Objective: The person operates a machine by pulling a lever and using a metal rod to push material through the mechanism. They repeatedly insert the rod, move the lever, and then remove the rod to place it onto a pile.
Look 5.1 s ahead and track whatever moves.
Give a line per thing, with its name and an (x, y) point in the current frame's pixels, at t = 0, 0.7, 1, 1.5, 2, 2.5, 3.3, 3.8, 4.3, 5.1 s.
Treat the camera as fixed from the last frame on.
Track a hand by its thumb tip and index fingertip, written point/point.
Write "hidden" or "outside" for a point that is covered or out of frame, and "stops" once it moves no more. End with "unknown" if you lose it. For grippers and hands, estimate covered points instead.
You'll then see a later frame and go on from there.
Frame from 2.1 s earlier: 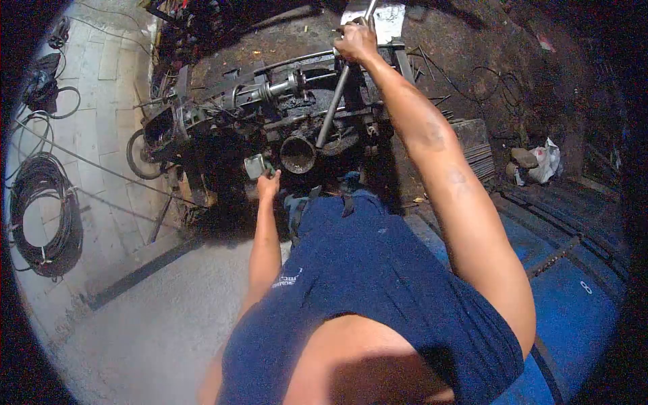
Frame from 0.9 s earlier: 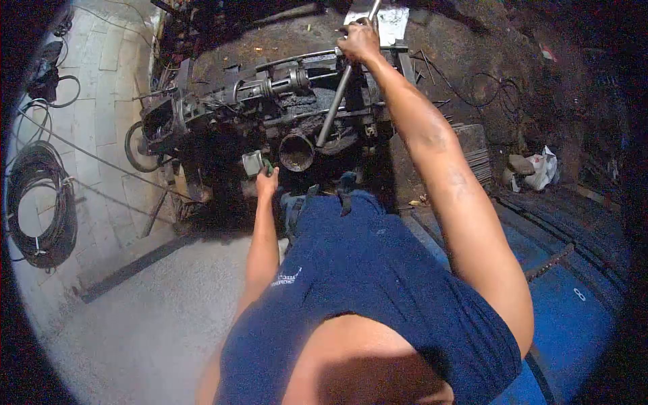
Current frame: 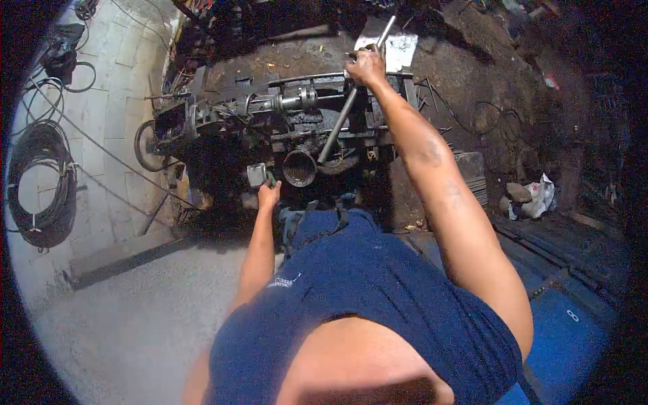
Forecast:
right hand: (347, 62)/(357, 58) (351, 64)/(356, 60) (352, 62)/(356, 57) (348, 64)/(354, 57) (341, 69)/(340, 60) stops

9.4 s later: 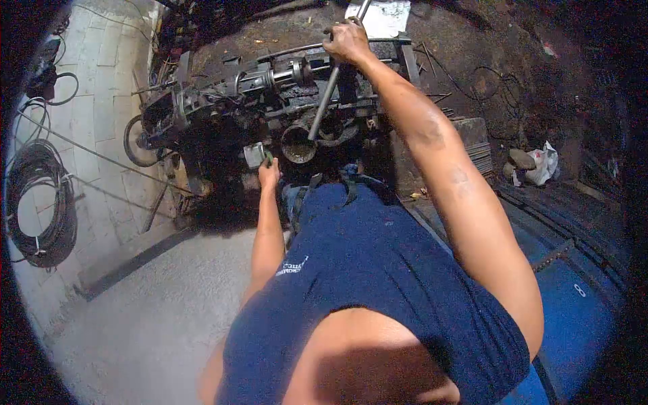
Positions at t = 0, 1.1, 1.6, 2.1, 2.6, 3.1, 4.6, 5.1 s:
long steel vise lever bar: (336, 70) (336, 71) (334, 75) (342, 51) stops
short thin metal rod: hidden hidden hidden hidden hidden (399, 144) (155, 113) (153, 105)
left hand: (275, 158)/(270, 158) (275, 159)/(269, 159) (280, 162)/(280, 168) (289, 171)/(284, 177) (283, 183)/(278, 184) (240, 166)/(237, 163) (119, 138)/(127, 139) (126, 125)/(131, 134)
right hand: (324, 42)/(336, 35) (325, 41)/(334, 33) (322, 35)/(333, 39) (348, 54)/(358, 41) (394, 121)/(399, 119) (399, 170)/(401, 169) (156, 117)/(162, 112) (152, 102)/(157, 97)

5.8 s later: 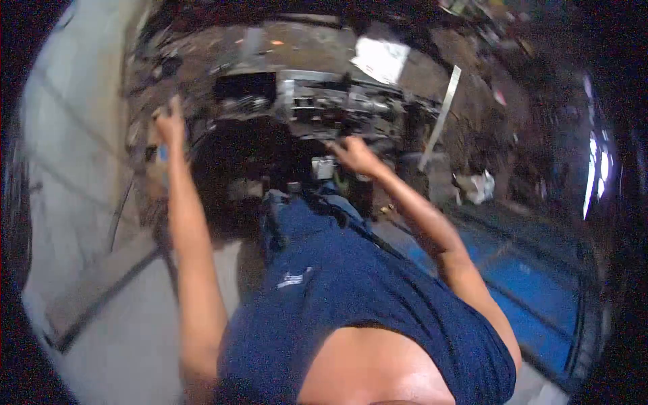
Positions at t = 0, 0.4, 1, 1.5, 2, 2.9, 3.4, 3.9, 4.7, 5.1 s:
green switch lever: (341, 182) (341, 182) (338, 181) (368, 169) (366, 172) (362, 171) (363, 173) (367, 173) stops
short thin metal rod: (324, 143) (410, 200) (423, 149) hidden hidden hidden hidden hidden hidden hidden
left hand: (177, 97)/(171, 103) (247, 155)/(226, 155) (335, 179)/(332, 183) (356, 165)/(360, 171) (359, 174)/(360, 179) (356, 172)/(355, 172) (356, 175)/(354, 175) (363, 173)/(360, 175) stops
right hand: (329, 145)/(339, 150) (416, 213)/(416, 217) (424, 148)/(424, 148) (436, 148)/(434, 148) (437, 139)/(434, 137) (439, 151)/(436, 148) (439, 104)/(440, 92) (432, 106)/(433, 99) stops

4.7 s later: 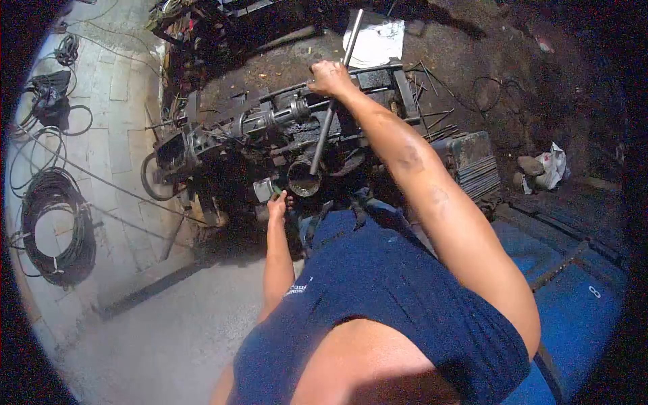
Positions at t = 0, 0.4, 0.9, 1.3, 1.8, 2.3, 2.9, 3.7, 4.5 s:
right hand: (313, 84)/(320, 76) (313, 81)/(321, 74) (317, 78)/(323, 72) (318, 79)/(325, 73) (319, 78)/(325, 72) (317, 77)/(324, 70) (321, 76)/(328, 71) stops

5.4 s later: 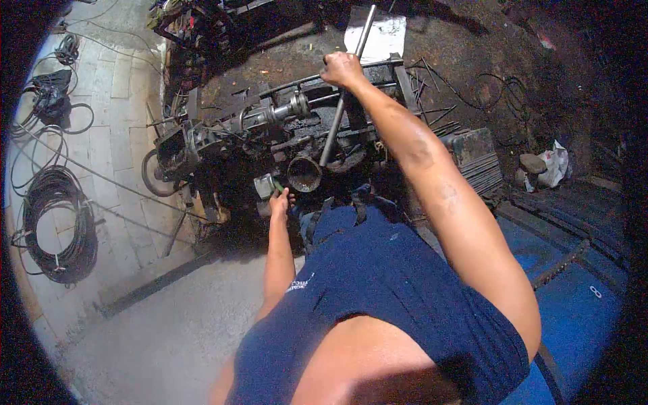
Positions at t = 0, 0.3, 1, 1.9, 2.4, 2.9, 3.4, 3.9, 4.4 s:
long steel vise lever bar: (345, 86) (347, 86) (349, 85) (350, 85) (350, 86) (352, 86) (351, 86) (364, 94) (362, 99)
left hand: (287, 188)/(283, 188) (287, 187)/(285, 188) (285, 188)/(286, 189) (284, 188)/(280, 188) (284, 187)/(278, 187) (284, 187)/(280, 187) (284, 188)/(283, 188) (287, 191)/(286, 192) (296, 196)/(292, 202)
right hand: (326, 74)/(332, 65) (328, 72)/(334, 65) (329, 71)/(334, 64) (330, 69)/(336, 63) (330, 70)/(336, 64) (332, 69)/(337, 63) (333, 69)/(338, 62) (352, 59)/(347, 42) (359, 59)/(375, 49)

